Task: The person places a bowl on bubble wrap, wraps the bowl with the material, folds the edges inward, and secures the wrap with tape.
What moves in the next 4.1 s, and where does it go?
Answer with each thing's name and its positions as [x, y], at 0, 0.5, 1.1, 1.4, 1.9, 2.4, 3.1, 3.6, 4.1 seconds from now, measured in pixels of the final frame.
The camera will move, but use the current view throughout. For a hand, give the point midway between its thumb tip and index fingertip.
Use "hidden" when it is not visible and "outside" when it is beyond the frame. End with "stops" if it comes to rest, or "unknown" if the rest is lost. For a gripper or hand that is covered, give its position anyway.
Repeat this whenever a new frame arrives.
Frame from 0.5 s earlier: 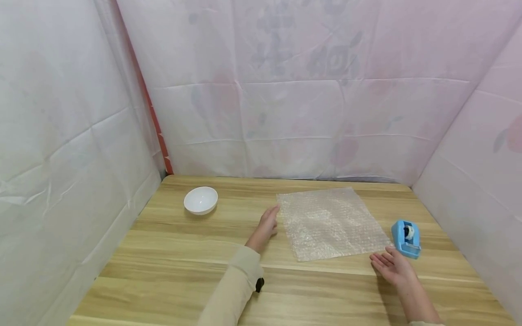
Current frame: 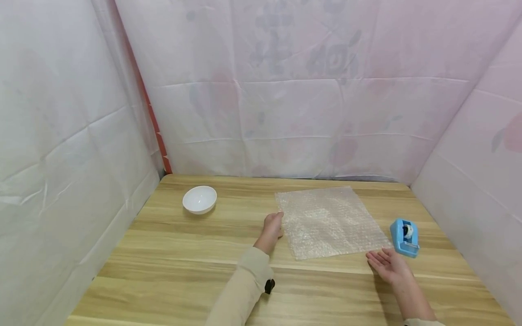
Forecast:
bubble wrap sheet: [329, 221] [329, 221] [328, 222] [326, 222] [325, 221] [325, 220] [319, 222] stops
left hand: [287, 216] [289, 220] [291, 221] [289, 222] [295, 226] [296, 227] [288, 229] [287, 230] [286, 233]

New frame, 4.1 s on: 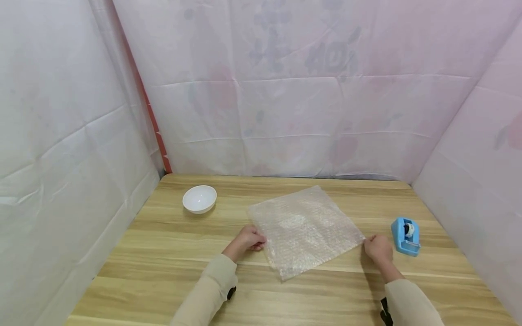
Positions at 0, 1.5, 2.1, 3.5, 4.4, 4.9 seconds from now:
white bowl: [199, 199] [199, 199] [199, 199] [202, 195] [203, 196] [219, 197]
bubble wrap sheet: [303, 230] [285, 236] stops
left hand: [274, 245] [255, 267] [250, 267] [199, 206] [203, 208] [216, 209]
right hand: [380, 248] [360, 237] [361, 236] [346, 241] stops

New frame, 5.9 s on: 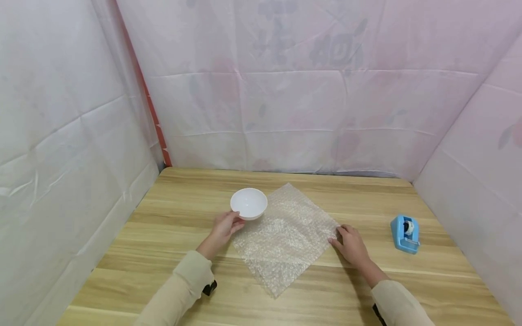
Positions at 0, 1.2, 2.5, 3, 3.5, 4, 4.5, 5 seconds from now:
white bowl: [249, 204] [282, 216] stops
left hand: [246, 215] [280, 226] stops
right hand: [345, 238] [345, 237] [352, 233] [350, 231] [340, 235] [334, 239] [329, 225] [312, 220]

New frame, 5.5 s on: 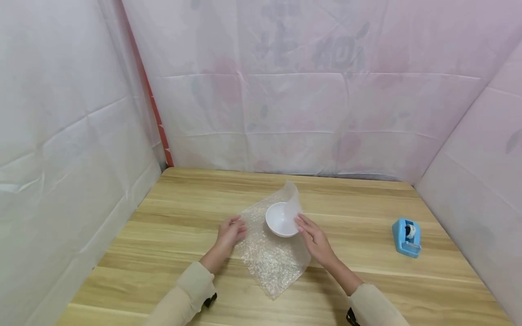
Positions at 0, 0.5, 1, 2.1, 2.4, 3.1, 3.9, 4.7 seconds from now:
left hand: [248, 223] [222, 221] [227, 223] [237, 220] [241, 212] [262, 204] [279, 219] [288, 233]
right hand: [306, 226] [301, 232] [300, 233] stops

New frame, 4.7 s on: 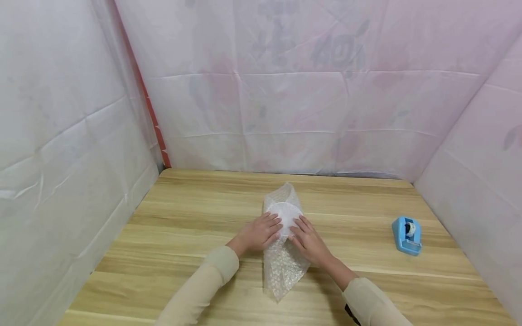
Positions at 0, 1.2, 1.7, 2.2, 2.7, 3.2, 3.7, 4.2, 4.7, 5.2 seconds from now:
bubble wrap sheet: [284, 239] [284, 239] [284, 240] [285, 239] [284, 239] [284, 237] [284, 234] [284, 226] [284, 221] [283, 219]
right hand: [299, 236] [299, 238] [295, 268] [297, 275] [293, 274] [288, 264] [288, 261] [291, 246] [294, 238] [295, 234]

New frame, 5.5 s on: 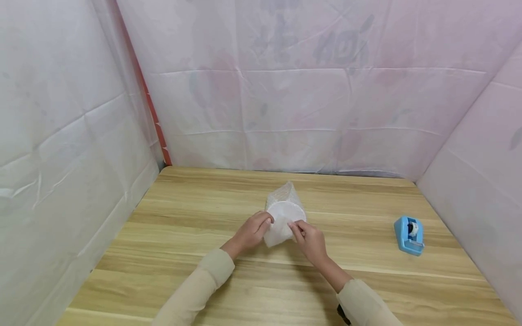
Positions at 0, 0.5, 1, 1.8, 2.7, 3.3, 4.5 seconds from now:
left hand: [280, 225] [281, 230] [282, 222] [284, 214] [288, 214] [284, 205] [292, 231]
right hand: [299, 230] [299, 228] [307, 232] [309, 224] [306, 222] [292, 237] [296, 234]

